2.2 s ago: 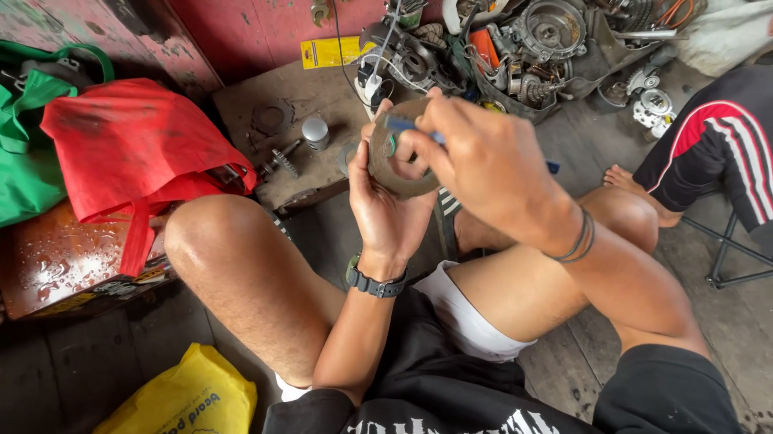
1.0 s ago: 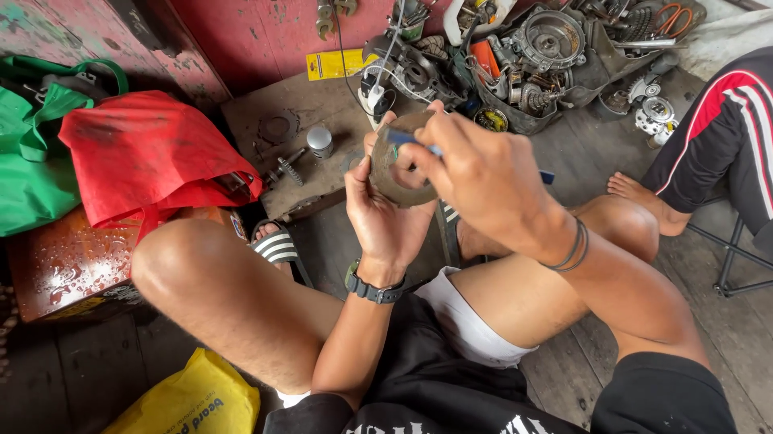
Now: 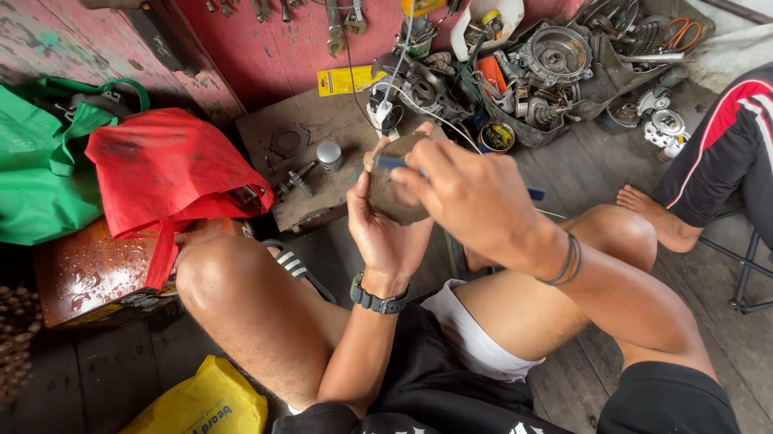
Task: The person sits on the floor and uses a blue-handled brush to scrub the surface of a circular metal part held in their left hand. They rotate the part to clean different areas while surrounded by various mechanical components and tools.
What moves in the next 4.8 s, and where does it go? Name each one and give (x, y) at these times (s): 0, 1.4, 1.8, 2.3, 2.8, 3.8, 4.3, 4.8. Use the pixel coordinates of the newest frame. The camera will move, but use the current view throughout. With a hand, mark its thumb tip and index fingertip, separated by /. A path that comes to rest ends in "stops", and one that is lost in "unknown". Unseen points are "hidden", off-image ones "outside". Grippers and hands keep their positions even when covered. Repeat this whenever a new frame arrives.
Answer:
left hand: (363, 172)/(385, 135) (369, 172)/(387, 132) (376, 173)/(396, 119) (373, 169)/(400, 124) (374, 172)/(398, 130) (375, 173)/(397, 127) stops
right hand: (398, 177)/(421, 166) (407, 169)/(427, 161) (398, 181)/(420, 171) (408, 175)/(427, 173) (401, 190)/(420, 185) (402, 181)/(422, 179) (408, 169)/(424, 168) (402, 184)/(418, 178)

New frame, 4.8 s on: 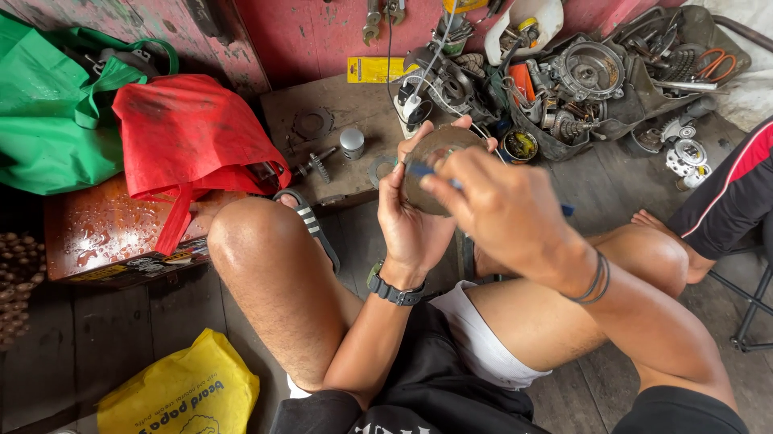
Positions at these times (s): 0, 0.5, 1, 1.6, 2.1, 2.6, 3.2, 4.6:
blue-handled brush: (486, 189) (496, 174) (487, 187) (504, 168) (479, 196) (508, 167) (501, 179) (504, 170)
right hand: (434, 181)/(452, 177) (442, 161)/(466, 165) (431, 180)/(454, 179) (450, 154)/(470, 153) (426, 189)/(442, 186) (455, 155)/(470, 138) (441, 171)/(461, 175) (451, 158)/(471, 154)

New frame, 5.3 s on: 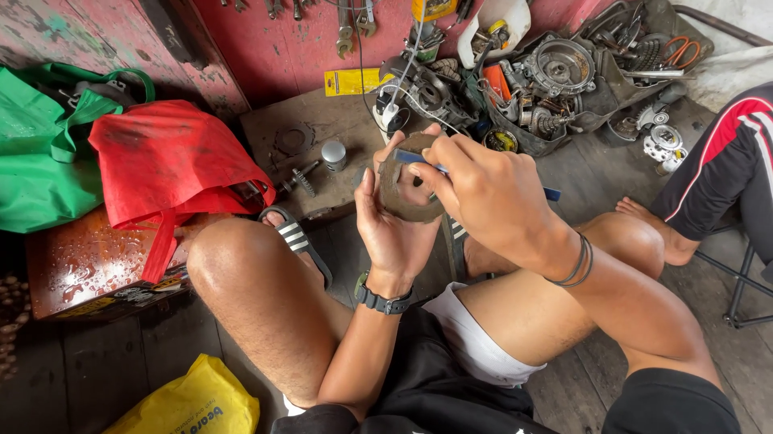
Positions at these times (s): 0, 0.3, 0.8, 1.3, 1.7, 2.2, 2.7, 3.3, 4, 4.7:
blue-handled brush: (473, 174) (469, 183) (475, 174) (472, 178) (470, 180) (457, 198) (458, 198) (467, 182) (476, 169) (458, 197)
right hand: (417, 166)/(438, 160) (412, 181)/(431, 173) (422, 167)/(444, 159) (420, 173)/(436, 170) (417, 176)/(434, 168) (399, 199)/(416, 190) (399, 200)/(416, 190) (411, 181)/(429, 171) (419, 163)/(440, 157) (400, 198)/(416, 191)

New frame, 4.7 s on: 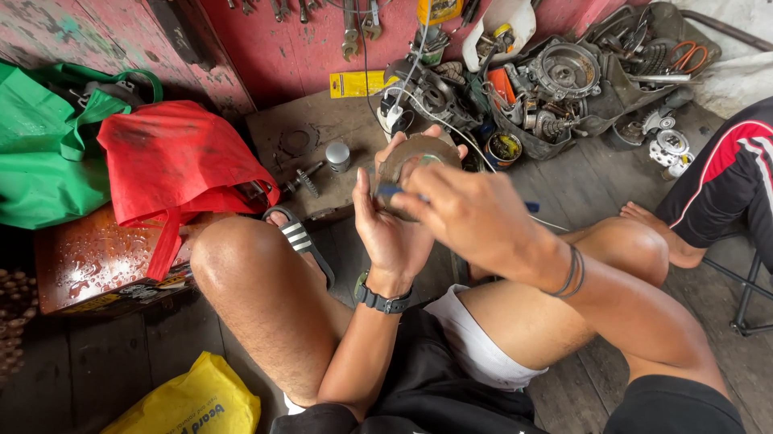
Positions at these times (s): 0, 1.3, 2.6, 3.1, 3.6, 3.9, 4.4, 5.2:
blue-handled brush: (457, 199) (471, 179) (478, 174) (473, 186) (456, 208) (474, 181) (459, 204) (469, 188)
left hand: (358, 169)/(400, 126) (363, 173)/(405, 133) (369, 176)/(405, 141) (370, 172)/(404, 134) stops
right hand: (399, 200)/(415, 193) (420, 179)/(437, 173) (419, 169)/(438, 159) (418, 183)/(436, 178) (402, 210)/(422, 203) (419, 182)/(436, 175) (403, 205)/(417, 197) (409, 190)/(428, 181)

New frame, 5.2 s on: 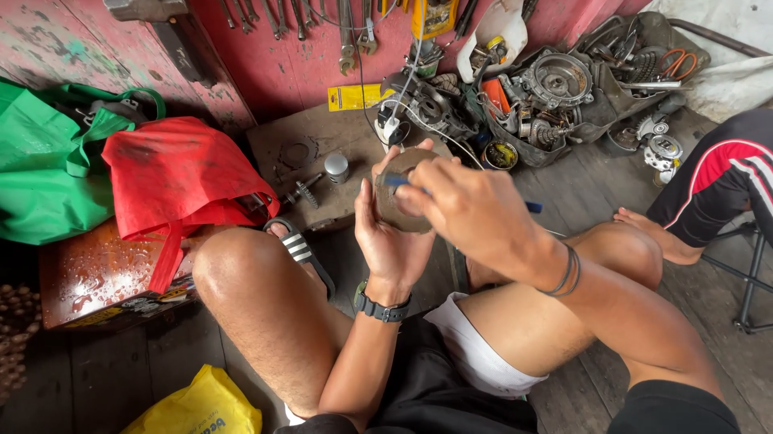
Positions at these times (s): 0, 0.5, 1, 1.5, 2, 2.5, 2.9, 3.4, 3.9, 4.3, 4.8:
blue-handled brush: (460, 193) (450, 212) (461, 196) (469, 180) (463, 196) (451, 208) (457, 199) (468, 186) (453, 211) stops
right hand: (402, 197)/(420, 187) (395, 215)/(414, 206) (404, 199)/(424, 188) (412, 177)/(430, 167) (408, 195)/(426, 188) (395, 210)/(412, 202) (399, 202)/(417, 191) (412, 183)/(429, 177) (400, 212)/(416, 205) (398, 216)/(415, 206) (398, 222)/(417, 215)

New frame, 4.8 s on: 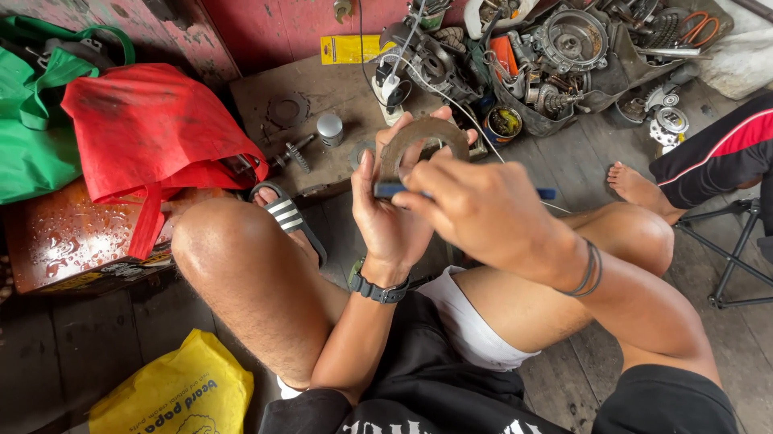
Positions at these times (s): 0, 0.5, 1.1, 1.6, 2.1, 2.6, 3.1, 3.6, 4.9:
blue-handled brush: (464, 192) (487, 136) (444, 118) (456, 108) (463, 105) (443, 140) (465, 108) (453, 124) (460, 120)
left hand: (368, 156)/(408, 114) (388, 151)/(424, 117) (394, 147)/(403, 106) (375, 145)/(412, 107) (377, 148)/(417, 109) (370, 147)/(423, 115) (372, 149)/(424, 113) (375, 148)/(426, 115) (364, 150)/(430, 119)
right hand: (401, 196)/(423, 189) (419, 168)/(432, 153) (428, 137)/(444, 117) (483, 45)/(507, 71) (494, 40)/(520, 68) (460, 76)/(486, 97) (499, 38)/(523, 71) (483, 58)/(500, 76) (492, 50)/(510, 72)

